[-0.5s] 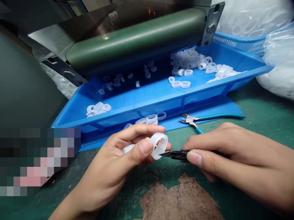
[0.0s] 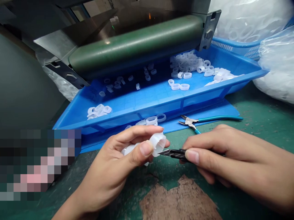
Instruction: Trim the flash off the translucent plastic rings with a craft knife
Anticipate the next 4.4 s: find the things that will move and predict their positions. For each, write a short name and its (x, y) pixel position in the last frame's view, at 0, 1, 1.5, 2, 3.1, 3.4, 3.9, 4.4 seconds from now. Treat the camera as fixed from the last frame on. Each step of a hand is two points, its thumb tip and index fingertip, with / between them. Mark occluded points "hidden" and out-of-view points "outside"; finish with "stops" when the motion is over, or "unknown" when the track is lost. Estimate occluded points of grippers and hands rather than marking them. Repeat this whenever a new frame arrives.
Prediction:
black craft knife: (181, 155) (168, 129) (165, 117) (191, 121) (180, 130) (182, 139) (185, 137) (188, 136)
translucent plastic ring: (158, 144) (127, 125) hidden hidden hidden hidden hidden hidden
bunch of translucent plastic rings: (130, 150) (118, 137) hidden hidden hidden hidden hidden hidden
translucent plastic ring: hidden hidden hidden (168, 117) (166, 149) (160, 142) (169, 150) (169, 149)
left hand: (157, 140)/(158, 131) (124, 118)/(118, 115) unknown
right hand: (179, 151)/(213, 180) (154, 140)/(154, 128) (151, 114)/(155, 103) (157, 109)/(158, 115) (161, 136)/(173, 153) (172, 143)/(169, 143) (152, 155)/(165, 150) (166, 150)/(170, 152)

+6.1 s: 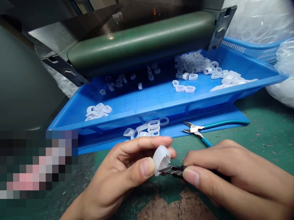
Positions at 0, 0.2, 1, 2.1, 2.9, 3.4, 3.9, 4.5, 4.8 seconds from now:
black craft knife: (182, 172) (182, 174) (182, 183) (180, 174) (181, 197) (181, 171) (183, 175) (199, 147) (201, 146)
translucent plastic ring: (162, 160) (162, 161) (158, 163) (159, 164) (156, 161) (156, 162) (152, 147) (164, 157) (168, 163)
left hand: (159, 160)/(170, 141) (159, 162)/(171, 143) (157, 166)/(169, 146) (154, 167)/(166, 147) (153, 163)/(163, 143) (153, 166)/(163, 146) (148, 147)/(153, 124) (169, 166)/(167, 151) (168, 175)/(161, 166)
right hand: (156, 168)/(178, 178) (170, 175)/(208, 202) (170, 180)/(198, 212) (174, 171)/(205, 200) (172, 196)/(202, 218) (173, 170)/(215, 201) (174, 178)/(199, 204) (175, 170)/(174, 165) (181, 175)/(182, 163)

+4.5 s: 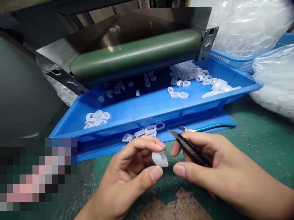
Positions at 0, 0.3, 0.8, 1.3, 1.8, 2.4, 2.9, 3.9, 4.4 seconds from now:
black craft knife: (190, 150) (191, 149) (194, 146) (195, 143) (187, 153) (191, 150) (185, 160) (186, 162) (183, 169)
translucent plastic ring: (160, 159) (163, 164) (144, 152) hidden hidden (135, 165) hidden hidden hidden
translucent plastic ring: hidden hidden hidden (152, 146) (165, 163) (164, 166) (151, 152) (155, 155) (156, 158)
left hand: (164, 167)/(162, 154) (164, 175)/(157, 167) (148, 159)/(143, 138) (153, 149)/(156, 144) (162, 166)/(168, 166) (170, 171)/(167, 161) (147, 147)/(157, 135) (153, 152)/(165, 139) (153, 154)/(163, 142)
right hand: (170, 171)/(169, 166) (175, 175)/(175, 164) (170, 172)/(175, 159) (167, 158)/(179, 156) (167, 177)/(172, 171) (156, 187)/(168, 166) (173, 168)/(169, 182) (169, 172)/(165, 185) (171, 174)/(172, 190)

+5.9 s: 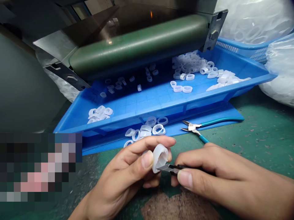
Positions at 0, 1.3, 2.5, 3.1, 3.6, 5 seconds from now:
translucent plastic ring: (160, 158) (159, 160) (156, 156) stops
left hand: (154, 153)/(171, 143) (151, 156)/(171, 146) (153, 151)/(169, 140) (152, 154)/(168, 142) (154, 152)/(168, 141) (149, 153)/(159, 143)
right hand: (172, 177)/(199, 195) (171, 178)/(159, 187) (181, 172)/(178, 183) (182, 167)/(179, 182) (151, 167)/(153, 151) (186, 163)/(177, 174)

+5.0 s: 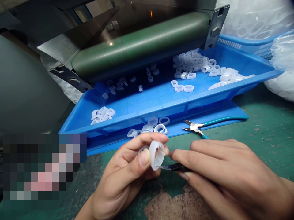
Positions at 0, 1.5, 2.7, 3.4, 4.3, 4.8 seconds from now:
black craft knife: (183, 167) (197, 160) (198, 144) (204, 137) (195, 145) (197, 142)
translucent plastic ring: (143, 150) hidden (150, 155) (136, 156) (143, 164) (133, 163)
translucent plastic ring: (157, 155) (157, 147) (168, 152) hidden (148, 167) (141, 164)
translucent plastic ring: hidden hidden hidden (156, 148) (173, 158) (163, 156)
left hand: (151, 154)/(161, 143) (154, 146)/(161, 134) (171, 157)/(168, 145) (159, 151)/(159, 148) (170, 163)/(176, 150) (172, 163)/(165, 152)
right hand: (189, 164)/(179, 174) (188, 159)/(172, 168) (159, 172)/(181, 165) (168, 146)/(187, 149) (159, 177)/(180, 166) (164, 163)/(186, 169)

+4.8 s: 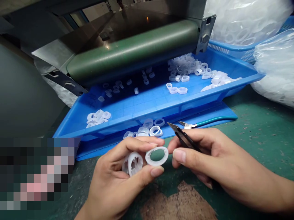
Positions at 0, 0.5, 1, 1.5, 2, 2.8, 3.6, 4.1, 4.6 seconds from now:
black craft knife: (187, 142) (186, 150) (187, 153) (187, 151) (192, 145) (189, 152) (189, 143) (192, 147) (185, 156)
translucent plastic ring: (127, 164) (131, 164) (129, 160) (129, 160) (137, 163) (143, 166) (137, 168) (132, 163) (131, 163)
translucent plastic ring: (136, 164) (139, 163) (136, 156) (137, 156) (144, 160) (151, 164) (146, 166) (139, 158) (138, 159)
translucent plastic ring: (157, 156) (160, 158) (154, 154) (156, 156) (164, 162) (171, 164) (165, 158) (157, 148) (157, 149)
left hand: (165, 163)/(158, 152) (166, 165)/(162, 145) (148, 154)/(154, 144) (150, 154)/(156, 146) (160, 157)/(163, 151) (172, 161)/(173, 152) (166, 164)/(166, 153) (160, 152)/(158, 136) (161, 153)/(157, 138)
right hand: (156, 163)/(177, 168) (154, 175)/(179, 179) (170, 155)/(174, 171) (178, 151)/(173, 164) (177, 150)/(188, 166) (181, 160)/(192, 171) (175, 158)/(192, 167) (156, 159)/(160, 156) (187, 160)/(190, 175)

